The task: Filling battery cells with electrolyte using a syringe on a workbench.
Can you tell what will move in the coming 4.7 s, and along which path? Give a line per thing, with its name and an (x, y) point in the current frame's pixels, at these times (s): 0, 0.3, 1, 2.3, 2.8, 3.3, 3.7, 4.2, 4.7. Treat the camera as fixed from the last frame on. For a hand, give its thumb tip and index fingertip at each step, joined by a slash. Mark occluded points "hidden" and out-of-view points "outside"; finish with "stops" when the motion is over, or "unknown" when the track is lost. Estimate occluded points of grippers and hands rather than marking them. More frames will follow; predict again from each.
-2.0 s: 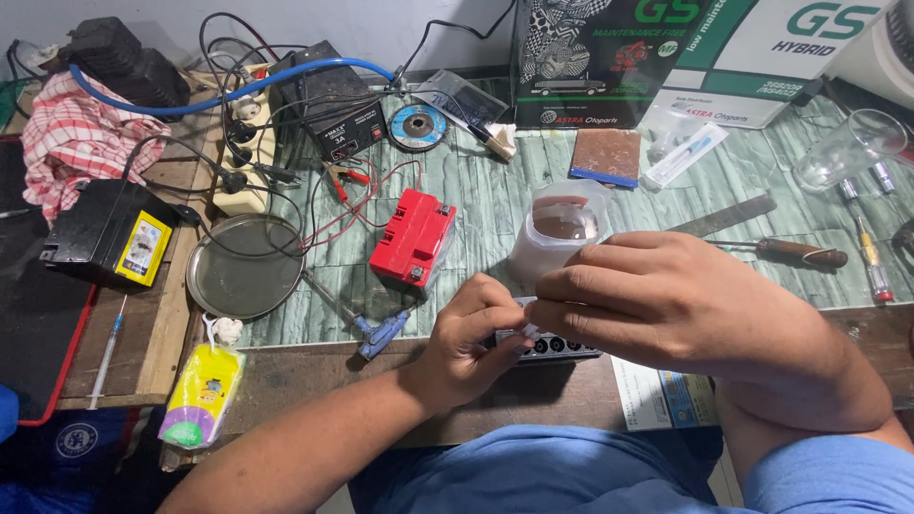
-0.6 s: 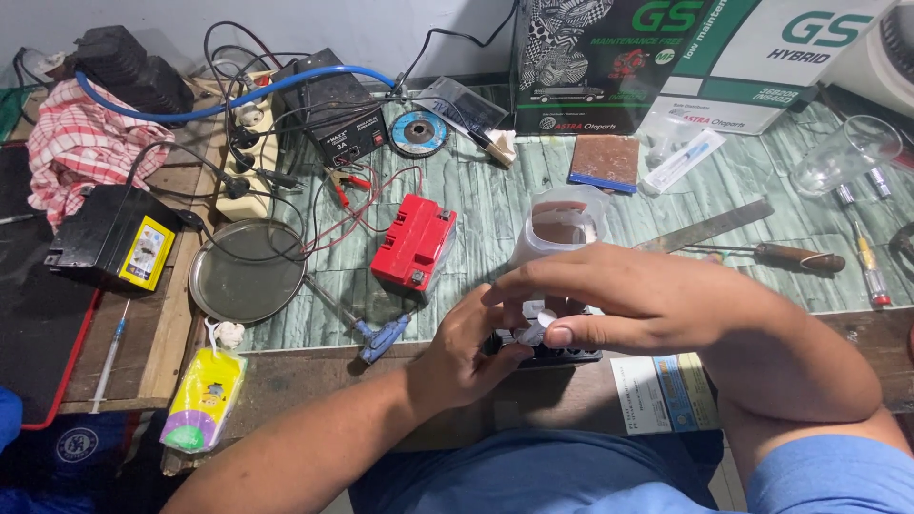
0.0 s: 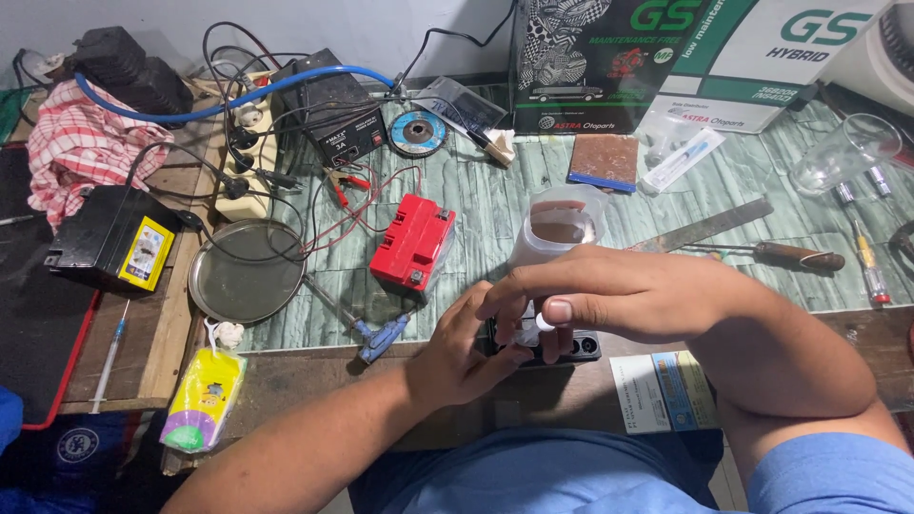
clear plastic syringe with blue needle hub: (533, 330) (524, 332) (643, 302) (633, 181) (622, 183) (619, 189) (629, 185) (654, 171) (629, 236)
left hand: (524, 350)/(518, 303) (520, 351)/(510, 278) (471, 361)/(495, 269) (485, 343)/(510, 277) (484, 343)/(510, 279) (484, 343)/(510, 280) (484, 342)/(512, 282) (484, 342)/(513, 281) (474, 332)/(508, 274)
right hand: (548, 309)/(480, 323) (532, 320)/(491, 344) (705, 297)/(584, 284) (680, 155)/(663, 142) (662, 163)/(671, 130) (660, 169)/(669, 136) (677, 164)/(676, 138) (690, 179)/(683, 156) (678, 249)/(674, 221)

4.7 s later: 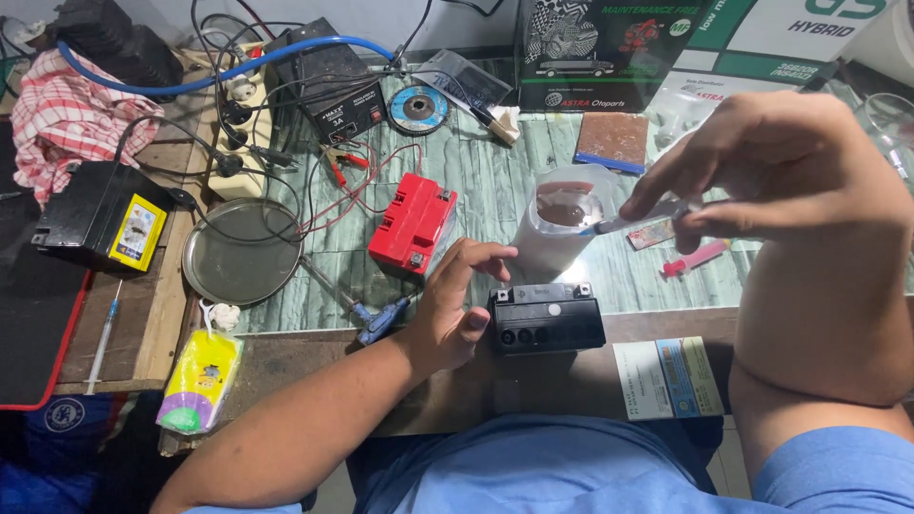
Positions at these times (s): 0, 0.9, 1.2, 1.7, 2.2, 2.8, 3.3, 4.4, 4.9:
clear plastic syringe with blue needle hub: (643, 217) (536, 323) (533, 323) (525, 322) (516, 329) hidden hidden (524, 313) (527, 296)
left hand: (477, 316)/(512, 257) (478, 288)/(517, 269) (478, 291)/(517, 272) (479, 292)/(519, 275) (516, 337)/(524, 329) (517, 325)/(522, 322) (523, 329)/(532, 321) (477, 316)/(523, 286) (475, 307)/(522, 283)
right hand: (695, 231)/(692, 201) (566, 329)/(552, 310) (561, 327)/(546, 314) (550, 332)/(518, 323) (528, 337)/(516, 328) (532, 332)/(500, 315) (541, 321)/(516, 310) (553, 315)/(522, 299) (556, 294)/(527, 278)

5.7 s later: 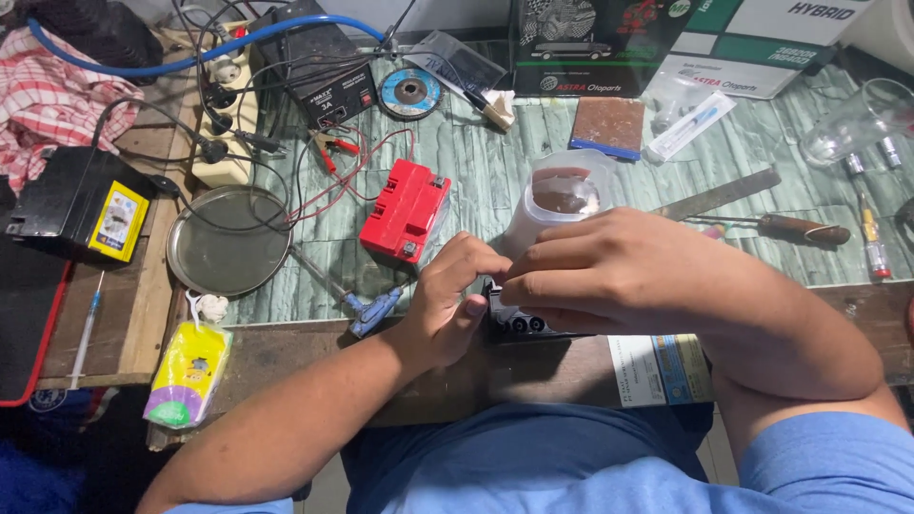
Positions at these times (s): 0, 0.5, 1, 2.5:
left hand: (475, 302)/(513, 277) (480, 303)/(511, 286) (517, 324)/(523, 308) (510, 317)/(522, 306)
right hand: (529, 311)/(528, 298) (528, 315)/(492, 306) (518, 322)/(492, 310) (523, 308)/(501, 302)

